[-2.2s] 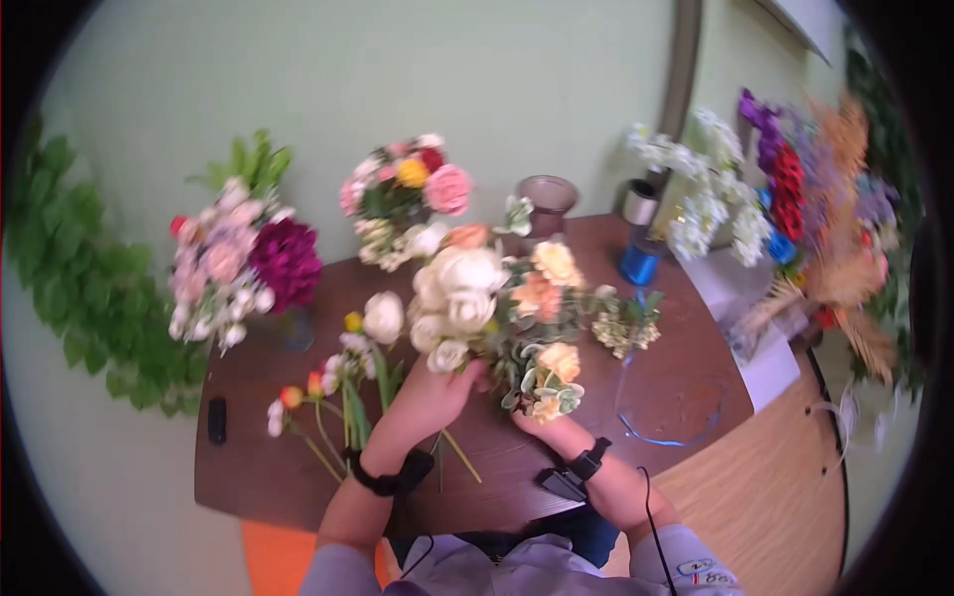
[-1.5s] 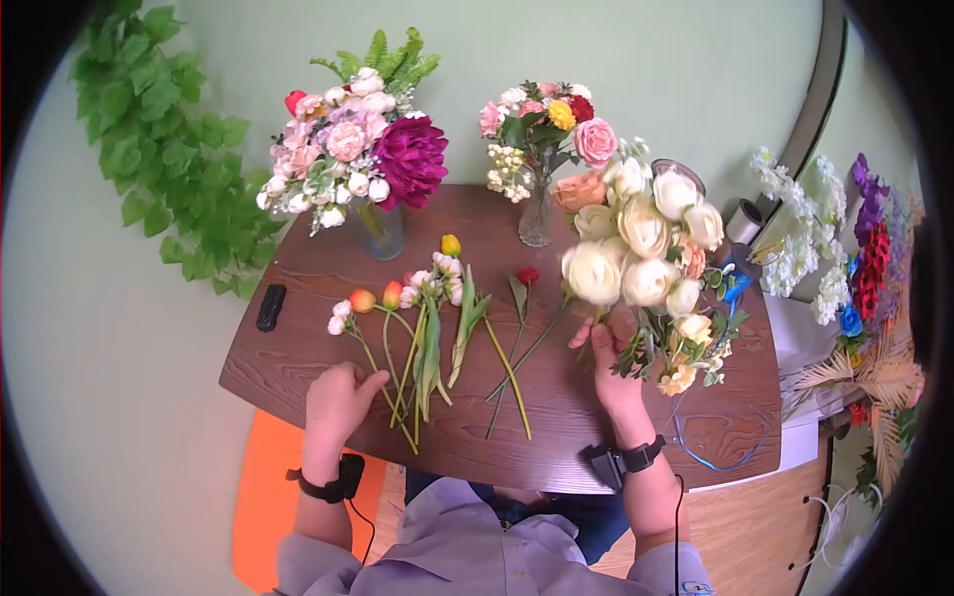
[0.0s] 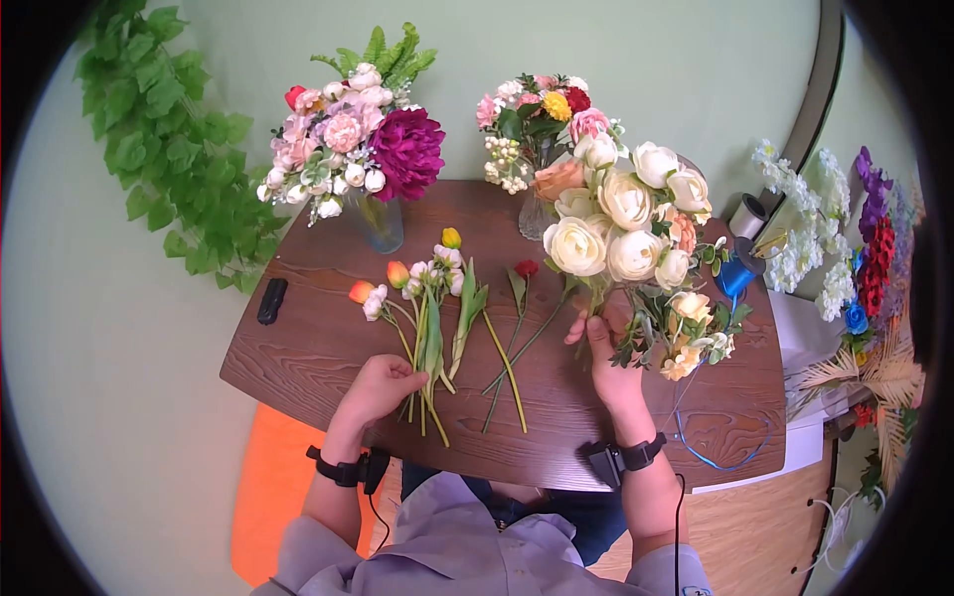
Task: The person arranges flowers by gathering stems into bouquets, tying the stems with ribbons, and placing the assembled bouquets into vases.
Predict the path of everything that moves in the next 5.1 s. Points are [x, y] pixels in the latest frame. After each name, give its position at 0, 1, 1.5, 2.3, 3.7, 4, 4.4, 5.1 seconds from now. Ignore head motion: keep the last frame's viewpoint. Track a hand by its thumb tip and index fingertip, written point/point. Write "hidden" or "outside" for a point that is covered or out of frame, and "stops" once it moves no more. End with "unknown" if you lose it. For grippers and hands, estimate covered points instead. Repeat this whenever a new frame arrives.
bouquet of cream and peach flowers: [626, 238] [600, 238] [629, 270] [621, 265] [602, 286] [584, 284] [623, 246] [612, 225]
bunch of pale pink flowers with an orange tulip: [405, 305] [406, 242] [511, 179] [539, 205] [512, 280] [494, 262] [543, 205] [532, 203]
left hand: [424, 376]/[414, 381] [420, 356]/[408, 361] [552, 312]/[548, 305] [563, 328]/[562, 313] [562, 333]/[558, 324] [577, 346]/[579, 325] [603, 329]/[595, 325] [573, 339]/[567, 331]
right hand: [593, 316]/[581, 317] [589, 323]/[576, 320] [584, 330]/[585, 306] [578, 325]/[575, 313] [579, 341]/[575, 323] [584, 344]/[579, 325] [598, 334]/[589, 329] [595, 332]/[587, 329]

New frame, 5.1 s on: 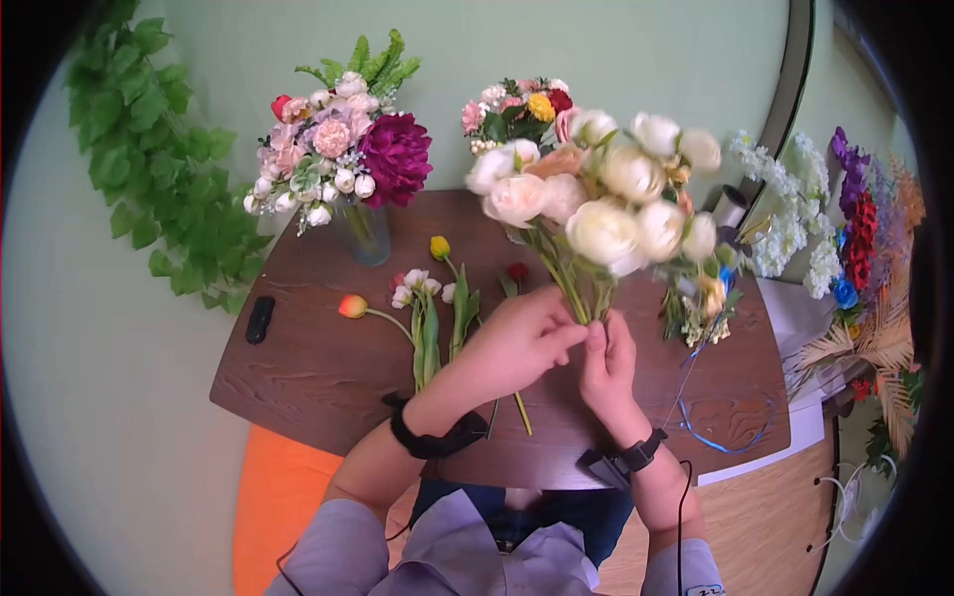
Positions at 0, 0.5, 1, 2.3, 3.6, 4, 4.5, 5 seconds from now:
bouquet of cream and peach flowers: [604, 216] [637, 203] [646, 210] [624, 190] [607, 297] [572, 236] [302, 302] [286, 331]
bunch of pale pink flowers with an orange tulip: [522, 201] [536, 166] [544, 169] [565, 172] [503, 297] [505, 259] hidden hidden
bunch of white blossoms with a dusky pink tulip: [423, 320] [429, 322] [474, 256] [553, 208] [427, 242] [445, 231] [215, 313] [214, 347]
orange tulip: [352, 307] [352, 307] [352, 307] [352, 307] [352, 307] [352, 307] [389, 288] [427, 269]
left hand: [575, 330]/[567, 324] [444, 387]/[419, 393] [504, 357]/[498, 352] [600, 324]/[584, 324] [582, 358]/[583, 342] [582, 320]/[576, 333] [369, 358]/[362, 380] [362, 373]/[352, 395]
right hand: [594, 323]/[586, 322] [613, 315]/[599, 321] [610, 320]/[596, 327] [620, 313]/[597, 314] [598, 325]/[575, 316] [572, 329]/[565, 338] [460, 379]/[489, 378] [444, 360]/[458, 368]

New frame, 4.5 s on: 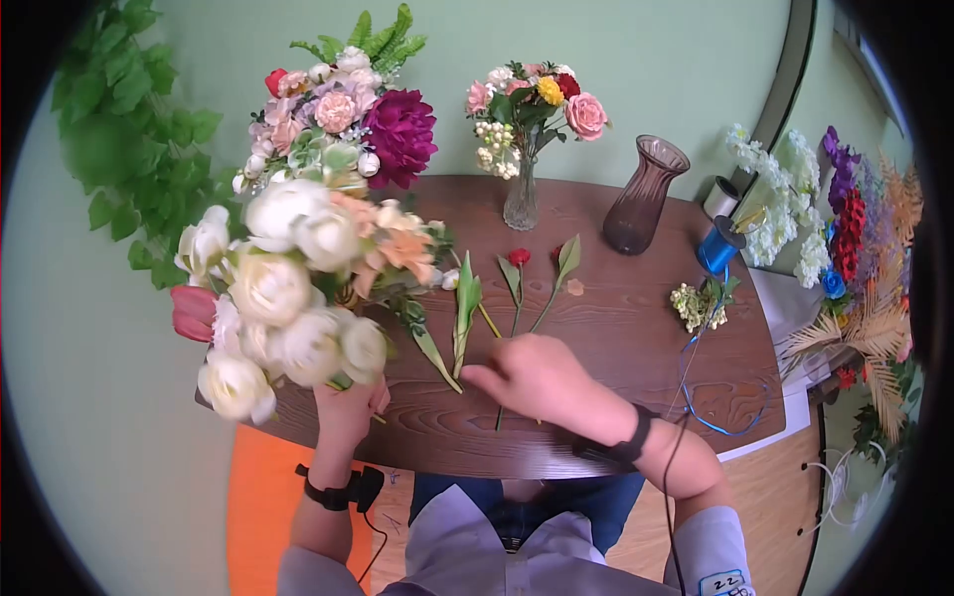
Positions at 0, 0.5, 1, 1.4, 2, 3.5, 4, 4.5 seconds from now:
bouquet of cream and peach flowers: [298, 291] [280, 323] [291, 308] [292, 291] [371, 250] [403, 272] [478, 342] [453, 356]
bunch of white blossoms with a dusky pink tulip: [201, 305] [199, 344] [210, 333] [214, 318] [275, 280] [298, 326] [330, 401] [337, 442]
orange tulip: [387, 275] [426, 255] [465, 235] [489, 203] [481, 236] [468, 204] [551, 323] [500, 315]
yellow tulip: [437, 233] [437, 233] [439, 232] [464, 193] [441, 253] [459, 231] [475, 301] [492, 370]
bunch of red carnations with a white bud: [519, 298] [519, 298] [519, 298] [519, 298] [519, 298] [547, 202] [598, 266] [566, 273]
left hand: [373, 350]/[366, 374] [365, 366]/[355, 391] [384, 366]/[376, 390] [390, 354]/[385, 379] [487, 363]/[473, 345] [507, 350]/[512, 337] [511, 382]/[509, 365] [541, 390]/[542, 377]
right hand: [473, 369]/[500, 366] [451, 349]/[465, 357] [452, 336]/[466, 334] [484, 323]/[489, 339] [499, 403]/[507, 397] [531, 380]/[539, 371] [530, 405]/[536, 394] [528, 407]/[525, 403]

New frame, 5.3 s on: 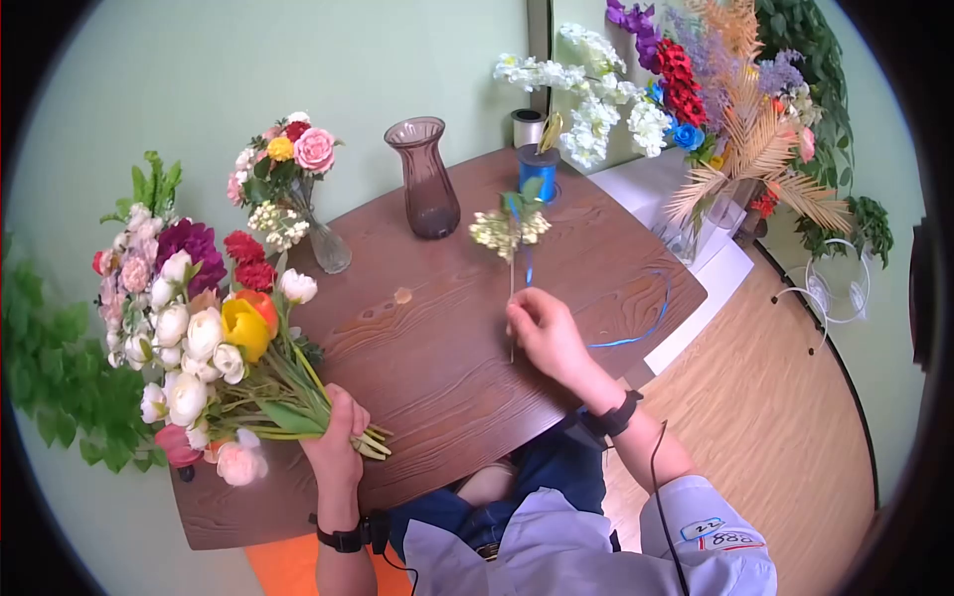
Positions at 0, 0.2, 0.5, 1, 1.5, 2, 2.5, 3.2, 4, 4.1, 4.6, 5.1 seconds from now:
bouquet of cream and peach flowers: [224, 358] [228, 353] [239, 340] [231, 329] [247, 340] [249, 340] [244, 341] [243, 337] [286, 388] [296, 387] [229, 360] [264, 307]
bunch of white blossoms with a dusky pink tulip: [179, 440] [178, 431] [186, 415] [182, 417] [197, 455] [189, 438] hidden hidden [236, 490] [244, 494] [175, 460] [183, 397]
orange tulip: [261, 310] [269, 300] [298, 276] [289, 262] [303, 268] [330, 251] [297, 267] [283, 271] [351, 338] [363, 342] [264, 327] [316, 272]
yellow tulip: [244, 328] [252, 318] [282, 289] [270, 278] [326, 304] [311, 276] [268, 295] [246, 291] [359, 386] [375, 390] [245, 368] [295, 301]
bunch of red carnations with a white bud: [258, 271] [265, 258] [286, 236] [273, 221] [296, 218] [319, 208] [298, 213] [280, 216] [312, 260] [323, 262] [263, 248] [320, 207]
white berry sprig with leaves: [510, 226] [454, 213] [396, 236] [362, 278] [368, 283] [367, 284] [366, 276] [359, 276] [395, 291] [402, 303] [350, 302] [393, 285]
blue ribbon piece: [626, 341] [626, 341] [626, 341] [626, 341] [626, 341] [626, 341] [626, 341] [626, 341] [626, 341] [626, 341] [626, 341] [595, 317]
left hand: [345, 393]/[341, 401] [348, 388]/[345, 395] [361, 376]/[356, 378] [368, 366]/[363, 363] [372, 373]/[361, 365] [368, 375]/[355, 357] [364, 376]/[356, 358] [360, 378]/[353, 351] [388, 380]/[387, 388] [390, 377]/[386, 383] [357, 367]/[346, 366] [368, 348]/[360, 355]
right hand: [513, 310]/[514, 315] [482, 331]/[483, 329] [434, 375]/[435, 365] [412, 415]/[408, 405] [406, 425]/[401, 424] [404, 427]/[398, 429] [406, 421]/[402, 417] [403, 417]/[397, 411] [405, 412]/[397, 402] [402, 410]/[398, 399] [480, 333]/[487, 323] [507, 269]/[509, 269]

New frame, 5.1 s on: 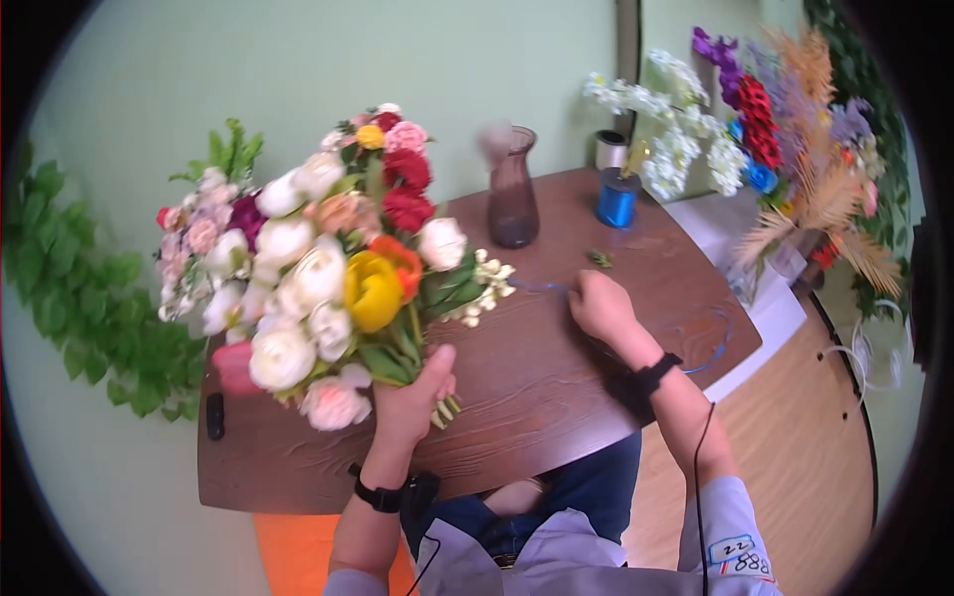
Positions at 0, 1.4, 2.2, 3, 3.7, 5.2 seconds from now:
bouquet of cream and peach flowers: [340, 291] [368, 260] [367, 261] [393, 257] [337, 267] [332, 266]
bunch of white blossoms with a dusky pink tulip: [238, 365] [276, 292] [269, 291] [299, 271] [249, 328] [248, 310]
orange tulip: [398, 265] [423, 230] [399, 228] [475, 233] [395, 221] [367, 224]
yellow tulip: [373, 291] [393, 222] [363, 222] [449, 219] [362, 222] [329, 223]
bunch of red carnations with a white bud: [410, 201] [439, 194] [422, 195] [487, 198] [395, 179] [378, 195]
white berry sprig with leaves: [471, 289] [473, 276] [463, 272] [513, 295] [458, 264] [429, 255]
blue ribbon piece: [656, 350] [589, 406] [477, 352] [461, 353] [452, 383] [490, 391]
left hand: [439, 348]/[429, 353] [449, 345]/[449, 345] [444, 343]/[443, 339] [464, 362]/[464, 350] [430, 336]/[429, 340] [421, 339]/[426, 336]
right hand: [580, 290]/[582, 290] [467, 356]/[471, 353] [487, 369]/[480, 359] [476, 366]/[475, 359] [438, 438]/[458, 422] [512, 414]/[511, 419]

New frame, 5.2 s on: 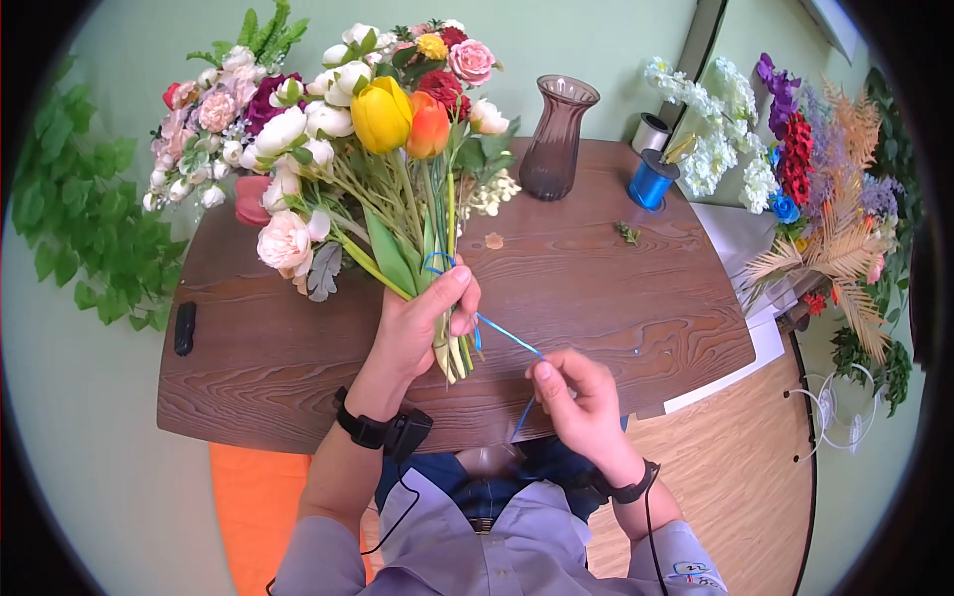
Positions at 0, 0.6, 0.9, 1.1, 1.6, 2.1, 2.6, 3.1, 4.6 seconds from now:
bouquet of cream and peach flowers: [373, 164] [362, 171] [368, 163] [379, 162] [410, 168] [420, 165] [404, 159] [441, 166] [542, 148]
bunch of white blossoms with a dusky pink tulip: [256, 198] [248, 215] [263, 197] [271, 200] [296, 175] [302, 174] [286, 166] [332, 158] [478, 97]
orange tulip: [426, 125] [411, 129] [433, 130] [463, 136] [501, 145] [491, 141] [481, 137] [509, 155] hidden
yellow tulip: [382, 115] [366, 125] [397, 120] [435, 126] [475, 131] [502, 140] [450, 119] [481, 134] [652, 136]
bunch of red carnations with a white bud: [449, 97] [432, 94] [440, 94] [447, 87] [495, 100] [496, 100] [489, 104] [525, 131] hidden
white berry sprig with leaves: [489, 176] [479, 167] [476, 177] [477, 183] [515, 201] [519, 208] [518, 202] [545, 229] hidden
blue ribbon piece: [514, 340] [515, 349] [539, 354] [559, 335] [566, 285] [505, 275] [573, 288] [590, 249] [476, 301]
left hand: [460, 267]/[463, 265] [455, 257]/[460, 272] [462, 262]/[460, 276] [470, 265]/[464, 269] [485, 283]/[481, 276] [492, 294]/[492, 283] [477, 282]/[473, 281] [496, 297]/[495, 290] [583, 308]/[577, 315]
right hand: [538, 369]/[532, 375] [530, 371]/[530, 371] [557, 369]/[559, 364] [574, 344]/[576, 342] [560, 296]/[568, 293] [501, 278]/[501, 285] [581, 290]/[578, 311] [618, 230]/[606, 253] [566, 364]/[567, 334]

